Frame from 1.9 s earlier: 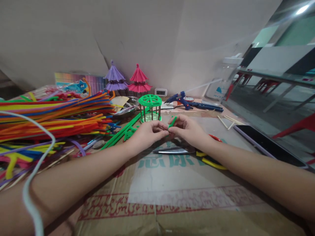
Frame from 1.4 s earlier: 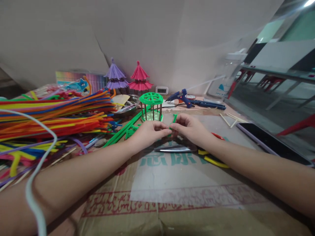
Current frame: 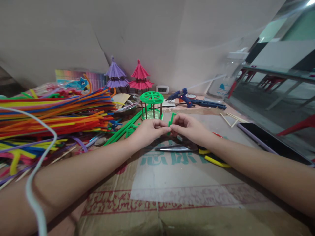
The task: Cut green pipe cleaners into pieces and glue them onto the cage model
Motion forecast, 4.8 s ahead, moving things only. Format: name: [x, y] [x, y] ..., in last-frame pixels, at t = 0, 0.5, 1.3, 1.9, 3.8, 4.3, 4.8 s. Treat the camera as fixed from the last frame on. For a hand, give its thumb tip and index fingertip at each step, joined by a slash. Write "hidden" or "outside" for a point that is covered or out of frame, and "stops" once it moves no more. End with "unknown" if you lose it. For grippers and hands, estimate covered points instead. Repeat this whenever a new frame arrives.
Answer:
scissors with red and yellow handles: [193, 149] [193, 149] [193, 149] [193, 149] [217, 122] [210, 130] [206, 133]
right hand: [168, 127]/[173, 126] [169, 127]/[175, 126] [169, 127]/[174, 126] [168, 126]/[175, 127] [215, 137]/[207, 129] [210, 143]/[206, 136] [207, 146]/[205, 141]

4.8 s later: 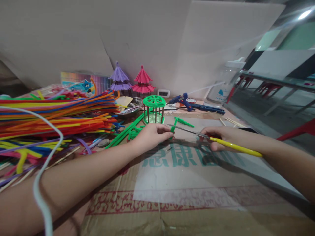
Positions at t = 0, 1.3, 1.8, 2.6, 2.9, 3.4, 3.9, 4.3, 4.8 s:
scissors with red and yellow handles: [207, 137] [206, 137] [206, 137] [206, 137] [205, 139] [210, 132] [205, 139] [199, 147] [199, 147]
short green pipe cleaner piece: [173, 128] [173, 129] [173, 129] [173, 129] [172, 129] [168, 123] [166, 121] [169, 124] [194, 117]
left hand: [174, 135]/[173, 137] [174, 135]/[173, 139] [174, 135]/[173, 138] [175, 135]/[173, 139] [175, 135]/[173, 139] [171, 128]/[170, 130] [170, 126]/[167, 127] [172, 128]/[170, 131] [170, 125]/[170, 126]
right hand: [207, 149]/[206, 144] [207, 150]/[204, 145] [208, 150]/[204, 144] [205, 149]/[204, 145] [202, 148]/[205, 146] [206, 142]/[210, 141] unknown

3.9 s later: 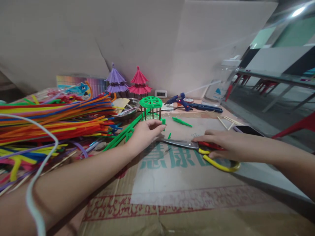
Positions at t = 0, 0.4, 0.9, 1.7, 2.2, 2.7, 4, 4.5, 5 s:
scissors with red and yellow handles: [202, 140] [198, 147] stops
short green pipe cleaner piece: [163, 122] [166, 125] [191, 116] [187, 121] stops
short green pipe cleaner piece: hidden [165, 135] [164, 134] hidden hidden hidden [163, 133] [153, 132] [153, 132]
small green pipe cleaner stub: [169, 136] hidden hidden hidden hidden [166, 127] [166, 132] [192, 172] [177, 136]
left hand: [167, 126]/[164, 128] [169, 129]/[168, 132] [167, 126]/[167, 127] [137, 125]/[142, 128] [145, 132]/[142, 133] [165, 127]/[165, 131] [163, 134]/[163, 136] [148, 128]/[147, 130] [135, 125]/[130, 125]

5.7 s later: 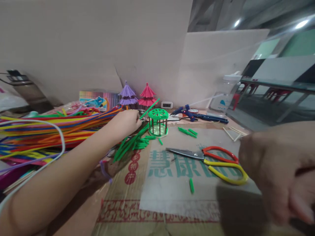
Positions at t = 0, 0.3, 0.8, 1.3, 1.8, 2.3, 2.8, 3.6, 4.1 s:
small green pipe cleaner stub: [191, 186] [193, 159] [185, 157] [179, 155] [178, 152] hidden hidden hidden hidden
long green pipe cleaner: [141, 118] [148, 108] [153, 113] [154, 113] [162, 128] [169, 143] stops
left hand: [140, 119]/[138, 122] [146, 112]/[144, 111] [152, 117]/[150, 116] [152, 117]/[151, 115] [162, 130]/[161, 128] [168, 146]/[171, 146] [175, 154]/[171, 151] [178, 133]/[178, 136] [189, 147]/[186, 153]
right hand: [290, 213]/[278, 228] [208, 153]/[206, 157] [191, 158]/[192, 165] [218, 168]/[217, 170] [184, 154]/[177, 153] [183, 156]/[181, 157] [189, 151]/[188, 154] [190, 138]/[183, 134] [190, 148]/[187, 149]

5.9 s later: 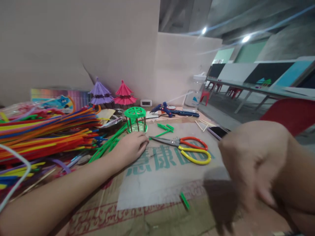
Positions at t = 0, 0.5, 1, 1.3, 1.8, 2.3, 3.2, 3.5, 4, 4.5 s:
small green pipe cleaner stub: [185, 201] [157, 144] [150, 139] [146, 103] [155, 98] [220, 92] hidden hidden hidden hidden
long green pipe cleaner: [147, 140] [147, 140] [147, 140] [147, 140] [147, 140] [147, 140] [147, 140] [147, 140] [147, 140] [138, 131]
left hand: [147, 144]/[148, 145] [148, 144]/[149, 145] [146, 141]/[150, 141] [146, 134]/[157, 117] [134, 107]/[136, 116] [141, 121]/[143, 121] [130, 136]/[129, 137] [128, 135]/[132, 133] [130, 140]/[128, 143] [125, 127]/[123, 127]
right hand: [245, 187]/[228, 192] [169, 152]/[162, 148] [154, 135]/[154, 138] [143, 105]/[147, 105] [154, 99]/[156, 102] [213, 95]/[215, 96] [159, 137]/[158, 141] [159, 137]/[158, 141] [175, 111]/[174, 116] [163, 136]/[157, 131]

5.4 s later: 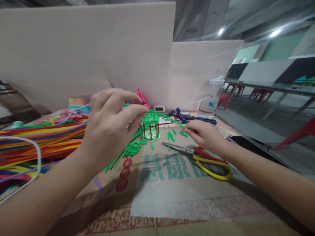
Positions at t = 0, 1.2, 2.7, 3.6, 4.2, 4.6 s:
long green pipe cleaner: [158, 113] [194, 119] [184, 107] [175, 109] [173, 105] [175, 101]
left hand: [142, 117]/[144, 114] [172, 141]/[169, 146] [176, 146]/[177, 151] [175, 143]/[173, 148] stops
right hand: [185, 129]/[184, 134] [173, 134]/[176, 137] [171, 142]/[178, 142] [170, 146]/[175, 138] [170, 151]/[175, 145] [170, 151]/[176, 145]

